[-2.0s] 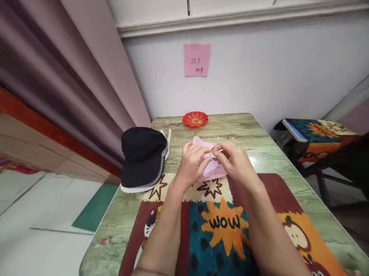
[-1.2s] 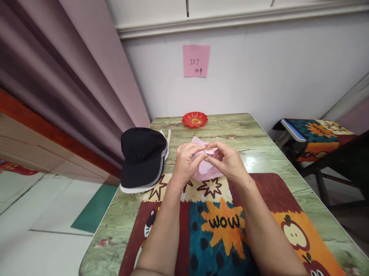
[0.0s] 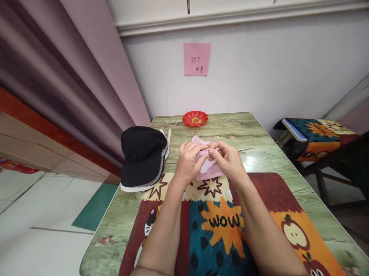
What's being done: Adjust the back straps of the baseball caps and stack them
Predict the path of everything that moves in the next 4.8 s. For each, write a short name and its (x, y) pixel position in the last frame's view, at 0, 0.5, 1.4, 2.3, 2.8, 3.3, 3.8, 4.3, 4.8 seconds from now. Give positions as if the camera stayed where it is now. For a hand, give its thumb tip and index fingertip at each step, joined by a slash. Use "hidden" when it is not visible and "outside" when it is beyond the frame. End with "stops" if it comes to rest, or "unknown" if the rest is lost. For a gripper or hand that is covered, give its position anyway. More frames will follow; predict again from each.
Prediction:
pink baseball cap: (207, 162) (206, 161) (205, 161) (204, 160) (204, 160) (204, 159) (205, 159) (210, 144) (218, 149)
left hand: (207, 154)/(210, 150) (207, 152)/(200, 149) (203, 153)/(203, 155) (192, 150)/(193, 151) (201, 151)/(202, 155) (202, 153)/(201, 157) (179, 158)/(186, 141) (182, 146)/(181, 142) (204, 152)/(203, 152)
right hand: (208, 149)/(210, 153) (208, 148)/(210, 151) (205, 154)/(201, 144) (209, 151)/(206, 145) (204, 156)/(202, 142) (206, 153)/(209, 160) (235, 160)/(224, 148) (237, 138)/(234, 140) (239, 135)/(241, 142)

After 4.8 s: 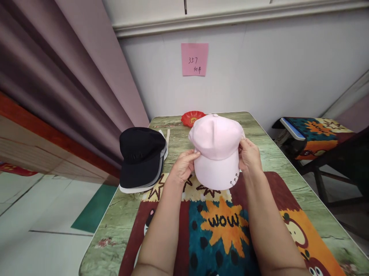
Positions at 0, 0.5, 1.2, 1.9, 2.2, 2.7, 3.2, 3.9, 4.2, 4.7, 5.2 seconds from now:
pink baseball cap: (217, 150) (200, 138) (244, 137) (250, 142) (253, 146) stops
black baseball cap: (141, 156) (141, 156) (141, 156) (141, 156) (141, 156) (141, 156) (141, 156) (141, 156) (143, 152) (155, 148) (211, 162)
left hand: (202, 153)/(201, 152) (194, 146)/(189, 144) (210, 170)/(212, 171) (210, 169)/(212, 171) (210, 169)/(212, 172) (209, 174)/(213, 175) (150, 172)/(142, 167) (135, 187)/(134, 191) (130, 180)/(132, 185) (168, 174)/(166, 181) (204, 200)/(202, 189)
right hand: (238, 135)/(239, 142) (222, 156)/(222, 153) (261, 150)/(265, 149) (269, 154)/(274, 154) (272, 158)/(283, 156) (254, 162)/(263, 156) (258, 168)/(270, 159) (204, 175)/(203, 175) (203, 173)/(201, 173) (209, 167)/(203, 168) (229, 159)/(222, 155)

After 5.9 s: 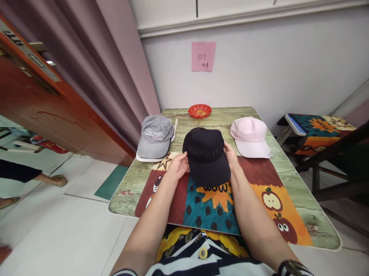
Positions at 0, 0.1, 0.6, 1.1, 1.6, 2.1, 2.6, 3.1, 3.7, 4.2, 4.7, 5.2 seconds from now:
black baseball cap: (206, 155) (206, 153) (208, 142) (200, 147) (195, 152) (206, 147) (206, 149) (203, 158) (204, 158) (208, 158) stops
left hand: (189, 153)/(190, 152) (188, 151)/(186, 151) (187, 133)/(185, 132) (181, 144)/(182, 139) (191, 152)/(196, 147) (194, 162)/(196, 158) (196, 162)/(197, 160) (194, 157)/(197, 157) (203, 158)/(204, 158) (207, 161)/(206, 156) (204, 158)/(203, 152) (207, 161)/(207, 154)
right hand: (222, 142)/(216, 142) (222, 144)/(218, 142) (225, 140)/(225, 134) (229, 140)/(226, 136) (191, 140)/(184, 140) (205, 161)/(210, 156) (206, 162)/(206, 163) (220, 151)/(221, 151) (206, 157)/(207, 159) (215, 153)/(213, 155) (221, 155)/(216, 152) (213, 156)/(214, 164)

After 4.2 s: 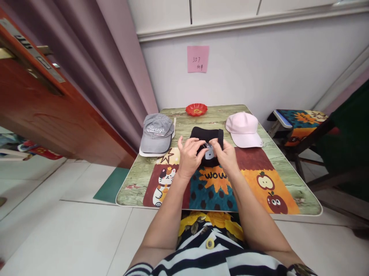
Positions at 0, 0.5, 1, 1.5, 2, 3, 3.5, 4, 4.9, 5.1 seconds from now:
left hand: (207, 148)/(206, 144) (204, 145)/(204, 139) (208, 147)/(207, 141) (207, 148)/(207, 141) (205, 149)/(207, 143) (205, 153)/(205, 148) (203, 151)/(199, 145) (203, 147)/(201, 149) (206, 146)/(206, 142) (203, 141)/(200, 145)
right hand: (214, 140)/(212, 143) (219, 141)/(214, 140) (212, 141)/(213, 149) (209, 143)/(212, 151) (208, 144)/(213, 153) (207, 147)/(208, 154) (204, 151)/(201, 142) (206, 149)/(203, 145) (207, 150)/(205, 142) (213, 147)/(210, 141)

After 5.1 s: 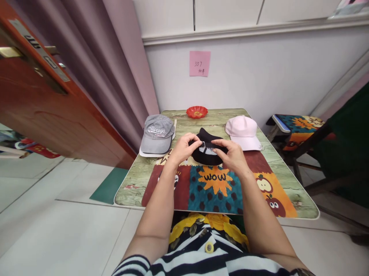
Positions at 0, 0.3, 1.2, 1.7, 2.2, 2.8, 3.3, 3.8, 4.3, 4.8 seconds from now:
black baseball cap: (208, 148) (207, 152) (209, 154) (208, 155) (207, 155) (209, 155) stops
left hand: (204, 142)/(201, 146) (203, 142)/(199, 146) (208, 147)/(204, 150) (209, 144)/(204, 148) (202, 139)/(204, 144) (214, 152)/(210, 144) (213, 150)/(211, 144) (212, 150)/(212, 145) stops
right hand: (213, 149)/(210, 142) (217, 147)/(211, 140) (207, 153)/(206, 147) (210, 150)/(209, 142) (213, 147)/(206, 143) (217, 139)/(214, 145) (216, 139)/(216, 146) (214, 141)/(217, 147) (212, 144)/(215, 149) (211, 146)/(214, 145)

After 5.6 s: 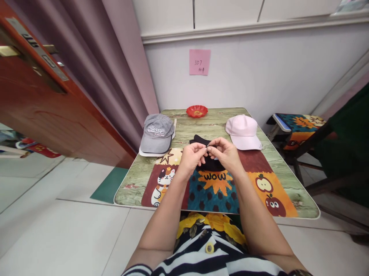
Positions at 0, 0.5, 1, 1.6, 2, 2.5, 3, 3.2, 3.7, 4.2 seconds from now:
left hand: (210, 148)/(206, 149) (206, 148)/(203, 149) (192, 146)/(192, 147) (201, 147)/(202, 147) (202, 147)/(205, 148) (202, 149)/(203, 145) (203, 150)/(204, 151) (203, 150)/(204, 151) (202, 150)/(203, 150) (194, 144)/(195, 143)
right hand: (206, 149)/(208, 145) (205, 149)/(204, 144) (205, 149)/(205, 144) (206, 151)/(206, 142) (210, 150)/(208, 146) (210, 150)/(208, 145) (205, 152)/(204, 146) (205, 152)/(203, 147) (204, 152)/(204, 147) (224, 148)/(219, 147)

